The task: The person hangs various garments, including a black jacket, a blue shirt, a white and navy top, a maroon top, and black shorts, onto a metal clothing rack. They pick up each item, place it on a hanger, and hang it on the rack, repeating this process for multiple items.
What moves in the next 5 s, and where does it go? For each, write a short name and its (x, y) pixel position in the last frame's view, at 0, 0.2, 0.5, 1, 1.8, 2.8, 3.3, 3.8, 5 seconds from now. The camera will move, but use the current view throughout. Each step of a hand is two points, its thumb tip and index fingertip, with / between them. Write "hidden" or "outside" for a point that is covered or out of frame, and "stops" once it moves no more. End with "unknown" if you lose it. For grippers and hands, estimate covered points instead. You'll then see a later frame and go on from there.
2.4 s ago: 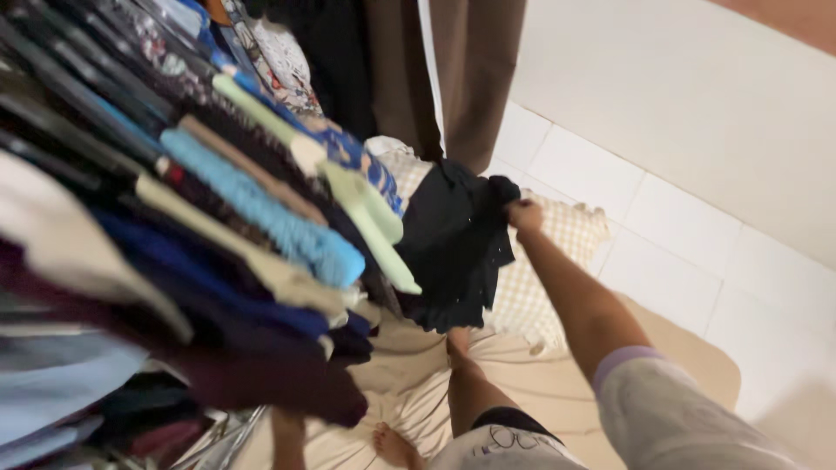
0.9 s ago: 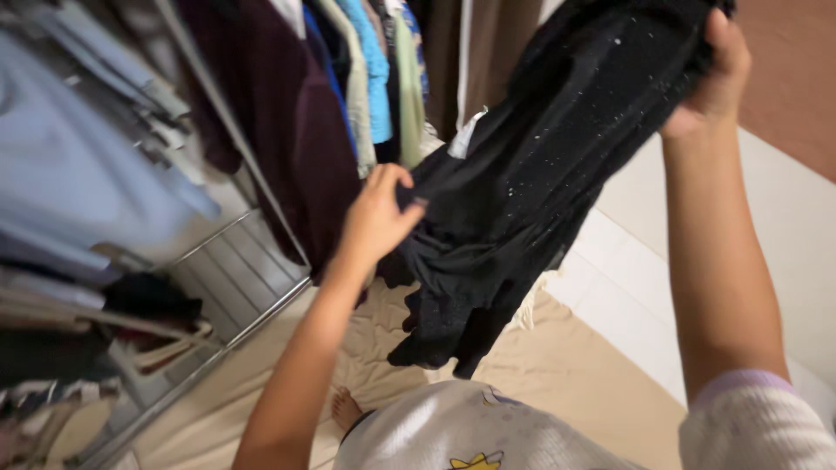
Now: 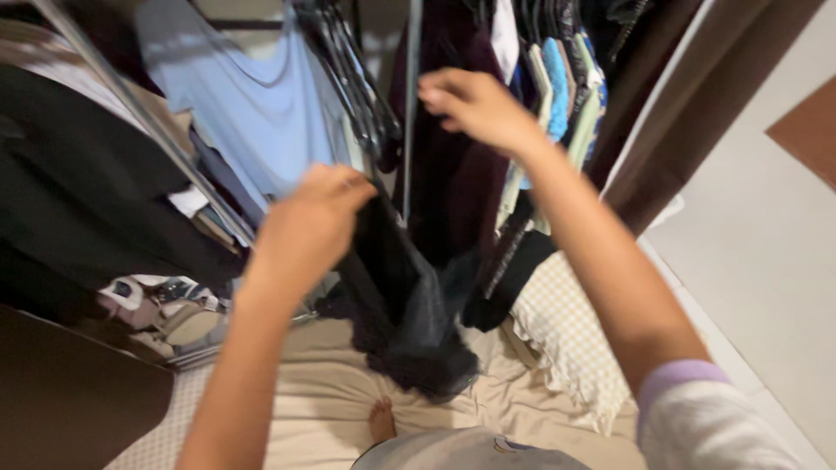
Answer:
black sparkly top: (405, 300) (344, 307) (307, 286) (366, 245) (526, 235) (495, 282) (474, 263) (493, 271) (457, 122)
black plastic hanger: hidden (370, 80) (390, 78) (537, 215) (655, 150) (546, 199) (528, 196) (486, 145) hidden
left hand: (344, 206)/(365, 188) (344, 224)/(363, 209) (317, 202)/(332, 190) (338, 160)/(366, 151) (603, 133)/(587, 110) (502, 189)/(482, 172) (495, 189)/(478, 171) (454, 150)/(443, 117) (428, 279)/(434, 286)
right hand: (432, 98)/(425, 91) (369, 68)/(372, 51) (393, 65)/(395, 44) (567, 219)/(556, 218) (693, 218)/(701, 210) (627, 237)/(629, 228) (590, 217)/(583, 209) (526, 173)/(511, 171) (673, 108)/(664, 111)

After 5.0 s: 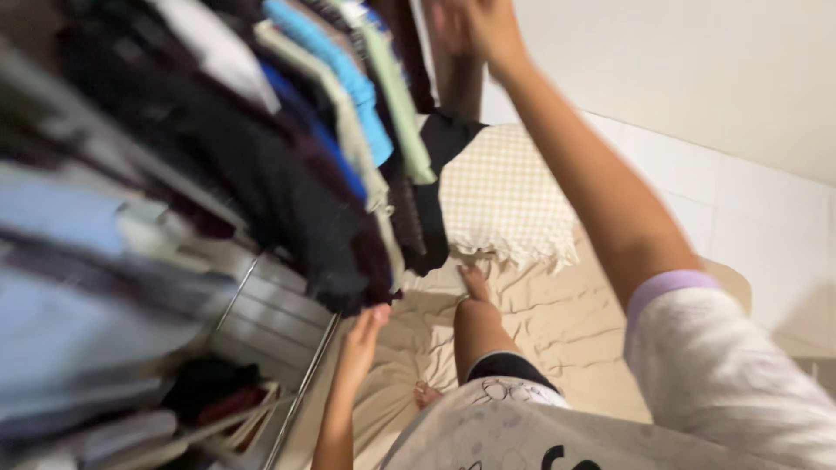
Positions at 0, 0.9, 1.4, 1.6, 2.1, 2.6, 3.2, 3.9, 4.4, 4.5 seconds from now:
plain black bodysuit: (438, 170) (458, 163) (541, 33) (543, 75) (413, 298) outside outside (346, 436) (429, 363) (447, 352)
black plastic hanger: hidden hidden hidden hidden hidden (89, 265) (112, 232) (321, 158) (431, 252) (444, 234)
left hand: (373, 314)/(383, 309) (476, 222)/(475, 214) (480, 108)/(440, 63) (462, 142)/(449, 123) (200, 333)/(212, 321) (189, 462)/(186, 452) (140, 443)/(150, 433) (242, 346)/(257, 330) (357, 248)/(360, 235) (385, 240)/(372, 226)
right hand: outside (479, 107)/(477, 102) outside outside (542, 46)/(493, 51) (71, 269)/(51, 214) (60, 218)/(56, 193) (409, 181)/(393, 168) (493, 249)/(482, 244) (494, 229)/(484, 232)

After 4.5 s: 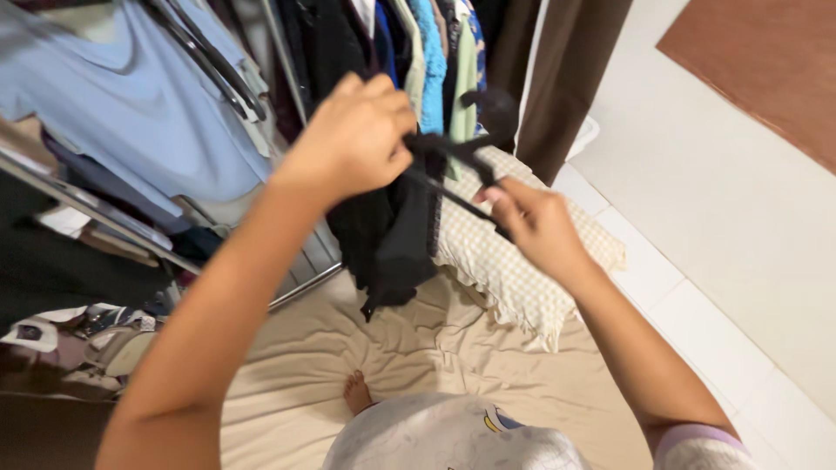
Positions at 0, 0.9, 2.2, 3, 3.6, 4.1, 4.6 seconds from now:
black sparkly top: (333, 52) (333, 52) (333, 52) (333, 52) (333, 139) (280, 126) (218, 191)
black plastic hanger: hidden hidden hidden outside outside outside (249, 23)
plain black bodysuit: (398, 235) (398, 183) (338, 274) outside outside stops
black plastic hanger: (451, 163) (460, 71) (262, 209) outside outside stops
bunch of empty black hangers: (216, 59) (216, 59) (216, 59) (216, 59) (216, 59) (216, 59) (125, 27)
maroon top: (401, 109) (401, 109) (401, 109) (401, 109) (407, 167) (401, 149) (452, 177)
left hand: (405, 146)/(401, 132) (375, 70)/(340, 62) (286, 211)/(255, 194) (94, 197)/(93, 167) (57, 199)/(69, 163) (197, 102)/(100, 50) (179, 107)/(121, 28)
right hand: (493, 194)/(485, 199) (503, 138)/(523, 128) (359, 258)/(322, 232) (150, 64)/outside outside outside (315, 45)/(315, 7)

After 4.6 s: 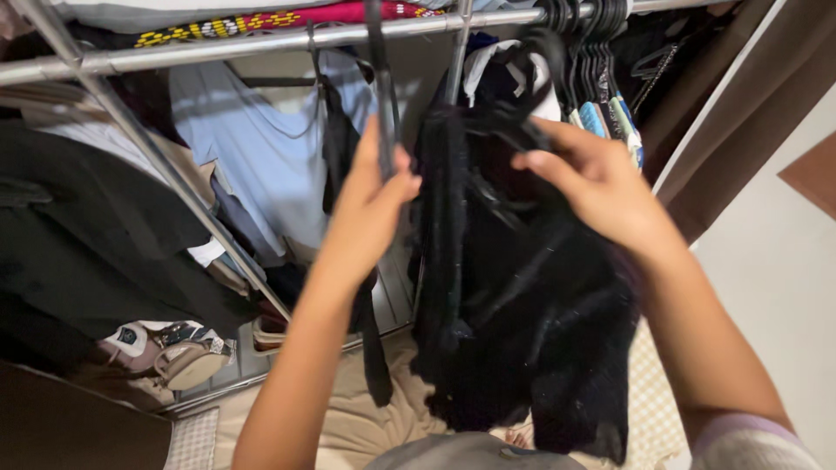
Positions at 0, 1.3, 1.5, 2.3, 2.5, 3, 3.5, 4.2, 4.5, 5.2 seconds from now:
black sparkly top: (522, 287) (370, 261) stops
black plastic hanger: (507, 137) (369, 91) (369, 91) (369, 91) (369, 91) hidden hidden hidden hidden hidden
plain black bodysuit: (346, 209) (346, 209) (346, 209) (346, 209) (347, 252) (355, 252) (347, 248) (349, 225) stops
black plastic hanger: (321, 85) (321, 85) (321, 85) (321, 85) (338, 96) (335, 104) (333, 88) (341, 89) stops
bunch of empty black hangers: (385, 117) (248, 154) stops
maroon top: (627, 281) (398, 240) stops
white-collared navy top bunched with blue top: (509, 78) (510, 198) (499, 199) (539, 254) (572, 300) (468, 262) (408, 246) (396, 234) stops
pale green top bunched with floral garment: (579, 194) (579, 194) (579, 194) (579, 194) (579, 194) (579, 194) (579, 194) (579, 194) (576, 182) (651, 227)
left hand: (404, 180)/(376, 115) (216, 182)/(192, 159) (190, 231)/(135, 204) (362, 199)/(345, 161) (393, 146)/(354, 113) (369, 155)/(344, 128) (367, 136)/(325, 102) (347, 159)/(324, 126) (280, 319)/(297, 266) (278, 324)/(325, 301)
right hand: (537, 153)/(533, 120) (539, 83)/(566, 66) (534, 87)/(556, 76) (562, 132)/(551, 120) (587, 145)/(570, 135) (440, 99)/(443, 102) (380, 99)/(398, 116) (578, 90)/(595, 57) (551, 76)/(557, 74) (645, 72)/(630, 54)

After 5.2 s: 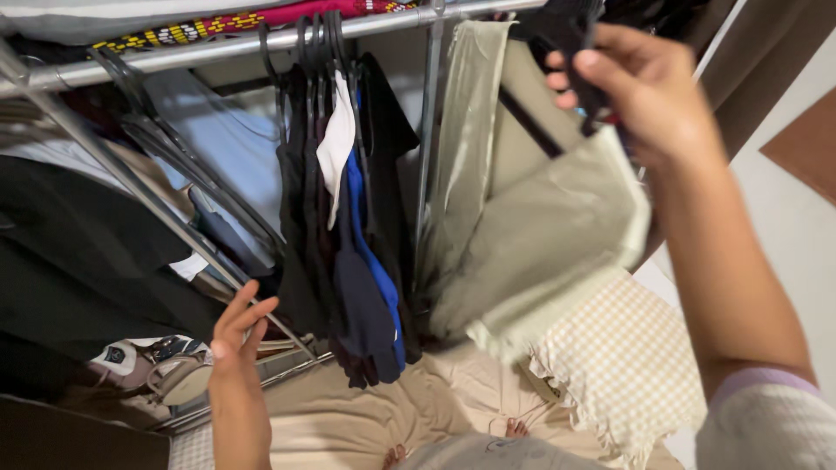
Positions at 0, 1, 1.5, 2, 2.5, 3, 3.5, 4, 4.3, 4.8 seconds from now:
pale green top bunched with floral garment: (522, 222) (383, 265) (376, 253) stops
turquoise knit top bunched with beige top: (549, 208) (549, 208) (508, 185) (495, 178) (484, 200) (430, 265) (405, 234) (404, 212) stops
black short-sleeved top: hidden hidden hidden (542, 213) (542, 213) (542, 213) (542, 213) (518, 176) (515, 172) (523, 179)
left hand: (209, 336)/(271, 308) (143, 362)/(215, 332) (206, 325)/(262, 298) (240, 318)/(290, 297) (459, 263)/(426, 202) (468, 299)/(422, 227) (418, 240)/(402, 220) (457, 312)/(432, 268) (466, 311)/(458, 276) (474, 291)/(468, 257)
right hand: (578, 56)/(564, 38) (364, 81)/(369, 82) (522, 59)/(552, 49) (529, 69)/(531, 69) (510, 54)/(500, 59) (412, 105)/(406, 122) (397, 89)/(390, 99) (561, 86)/(579, 51) (549, 64)/(561, 53) (537, 57)/(524, 54)

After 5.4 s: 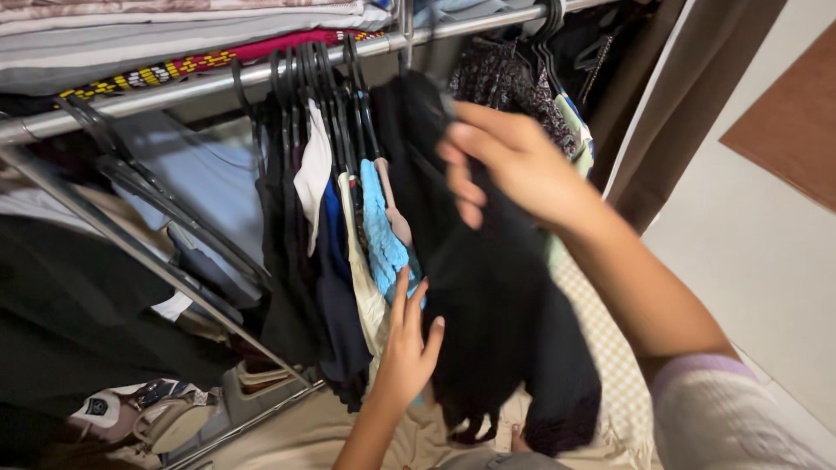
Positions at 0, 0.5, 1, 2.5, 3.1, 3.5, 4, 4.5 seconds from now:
black short-sleeved top: (496, 281) (422, 269) (433, 217) stops
speckled dark top bunched with light green top: (516, 104) (516, 104) (516, 104) (537, 190) (491, 204) (471, 186) stops
blue floral top: hidden hidden hidden (531, 169) (502, 161) (509, 187) (471, 147) (454, 145)
left hand: (439, 318)/(426, 280) (428, 335)/(424, 298) (488, 365)/(490, 320) (486, 82)/(480, 73) (471, 111)/(439, 97) (545, 210)/(541, 182) (539, 199)/(536, 173) (530, 195)/(526, 179)
right hand: (455, 132)/(446, 155) (385, 122)/(376, 123) (538, 136)/(535, 119) (512, 85)/(490, 74) (502, 93)/(487, 82) (524, 100)/(518, 98) (484, 39)/(475, 41) (445, 14)/(440, 10)

